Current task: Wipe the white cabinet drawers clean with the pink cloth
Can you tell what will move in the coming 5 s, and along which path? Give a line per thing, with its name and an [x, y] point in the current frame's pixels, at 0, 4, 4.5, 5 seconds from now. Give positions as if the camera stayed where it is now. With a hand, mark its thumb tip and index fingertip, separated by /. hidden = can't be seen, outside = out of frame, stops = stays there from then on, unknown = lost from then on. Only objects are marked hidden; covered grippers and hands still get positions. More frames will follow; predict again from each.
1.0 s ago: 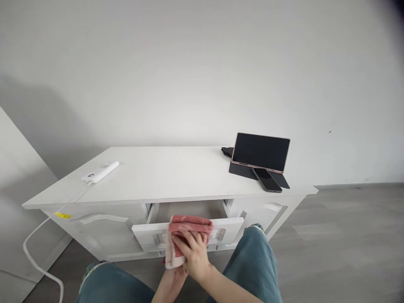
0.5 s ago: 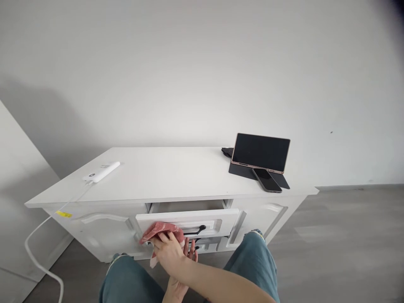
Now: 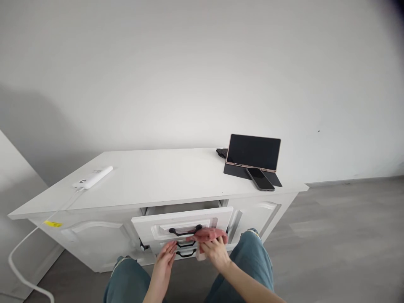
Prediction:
pink patterned cloth: [208, 237] hidden [224, 289] [227, 261]
white drawer with black handle: [184, 227] [184, 215] stops

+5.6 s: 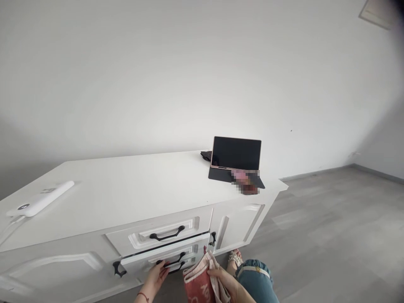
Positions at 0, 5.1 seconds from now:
pink patterned cloth: [205, 281] outside
white drawer with black handle: [169, 256] outside
left hand: [164, 259]/[162, 260] outside
right hand: [207, 272]/[200, 264] outside

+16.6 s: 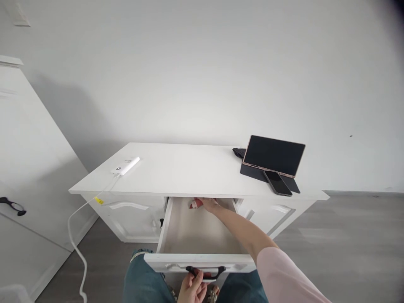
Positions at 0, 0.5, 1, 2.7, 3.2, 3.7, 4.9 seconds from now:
pink patterned cloth: hidden [215, 235] hidden [175, 223] [230, 230] hidden [258, 255]
white drawer with black handle: [203, 263] [206, 266] [204, 266] [203, 222] [203, 223] [204, 228] [204, 221]
left hand: [201, 270]/[197, 276] [201, 273]/[195, 281] [202, 274]/[196, 281] [191, 228]/[199, 223] [192, 231]/[196, 233] [185, 254]/[189, 252] [202, 226]/[200, 228]

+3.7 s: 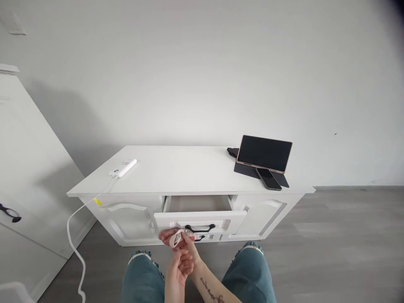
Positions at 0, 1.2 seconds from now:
left hand: [182, 248]/[187, 247] [199, 223]/[197, 224]

